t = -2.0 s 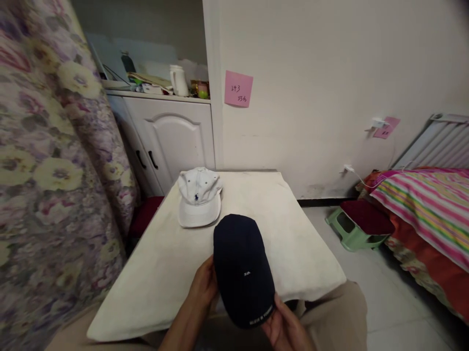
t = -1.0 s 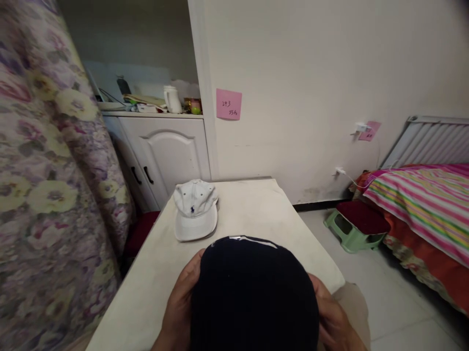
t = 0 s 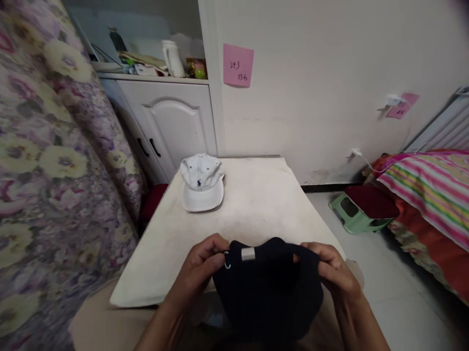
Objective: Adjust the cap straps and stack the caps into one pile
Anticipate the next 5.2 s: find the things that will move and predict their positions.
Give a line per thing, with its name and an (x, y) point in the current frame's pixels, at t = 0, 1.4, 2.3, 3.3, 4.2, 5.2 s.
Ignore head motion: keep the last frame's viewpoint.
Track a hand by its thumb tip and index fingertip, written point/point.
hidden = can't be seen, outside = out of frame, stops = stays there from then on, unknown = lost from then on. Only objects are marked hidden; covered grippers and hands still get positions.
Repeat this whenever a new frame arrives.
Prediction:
navy baseball cap: (270, 292) (265, 325) (265, 317) (262, 318) (259, 311) (264, 313)
left hand: (228, 255)/(227, 260) (246, 285)/(242, 291) (251, 297)/(249, 300) (257, 291)/(249, 299) (253, 281)/(252, 294) (257, 296)/(252, 289)
right hand: (318, 267)/(309, 273) (259, 316)/(266, 305) (269, 297)/(263, 289) (257, 304)/(253, 290) (258, 280)/(264, 291) (260, 294)/(263, 295)

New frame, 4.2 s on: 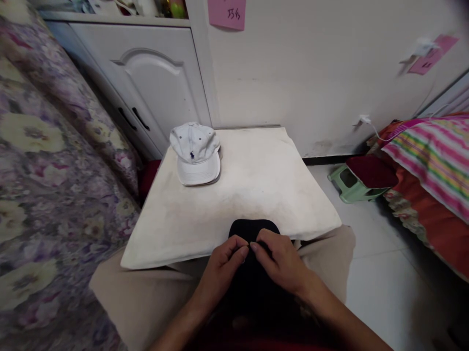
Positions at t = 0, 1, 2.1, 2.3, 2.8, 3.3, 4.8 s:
navy baseball cap: (254, 271) (259, 273) (264, 262) (264, 262) (259, 234) (259, 242) (253, 224)
left hand: (249, 246)/(248, 258) (253, 259)/(248, 254) unknown
right hand: (254, 245)/(260, 254) (255, 257)/(259, 258) (287, 220)/(289, 226) (289, 220)/(291, 226) (311, 225)/(290, 230) (299, 219)/(285, 217) (292, 214)/(284, 208)

